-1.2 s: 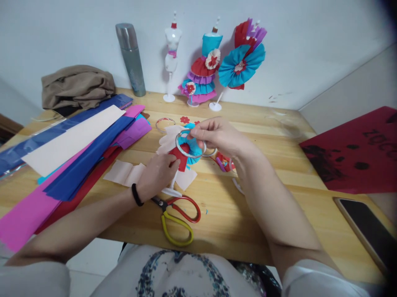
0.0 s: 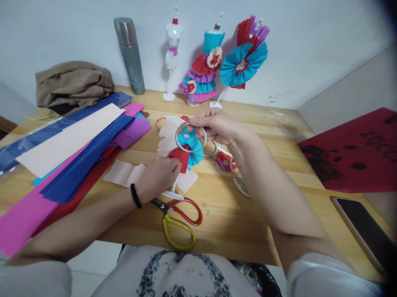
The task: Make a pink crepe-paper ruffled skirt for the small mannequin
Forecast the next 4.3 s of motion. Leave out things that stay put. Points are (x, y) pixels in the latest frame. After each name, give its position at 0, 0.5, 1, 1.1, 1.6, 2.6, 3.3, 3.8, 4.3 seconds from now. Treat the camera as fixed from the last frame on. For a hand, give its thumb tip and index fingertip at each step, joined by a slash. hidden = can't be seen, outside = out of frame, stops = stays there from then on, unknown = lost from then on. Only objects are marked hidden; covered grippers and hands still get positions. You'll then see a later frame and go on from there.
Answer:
thin white tape roll: (191, 138) (191, 135) (190, 136) (190, 138) (194, 144) (197, 143) (200, 148) (194, 144) (201, 150)
left hand: (177, 164)/(172, 174) (178, 165)/(173, 175) (178, 166)/(173, 176) (180, 166)/(173, 176) (180, 154)/(177, 165) (179, 155)/(181, 162) (179, 162)/(179, 167) (180, 163)/(181, 169) (177, 173)/(178, 178)
right hand: (189, 122)/(190, 131) (190, 120)/(190, 128) (189, 122)/(190, 129) (189, 124)/(191, 132) (190, 132)/(200, 143) (193, 130)/(200, 140) (193, 142)/(211, 151) (185, 136)/(208, 148) (203, 154)/(212, 161)

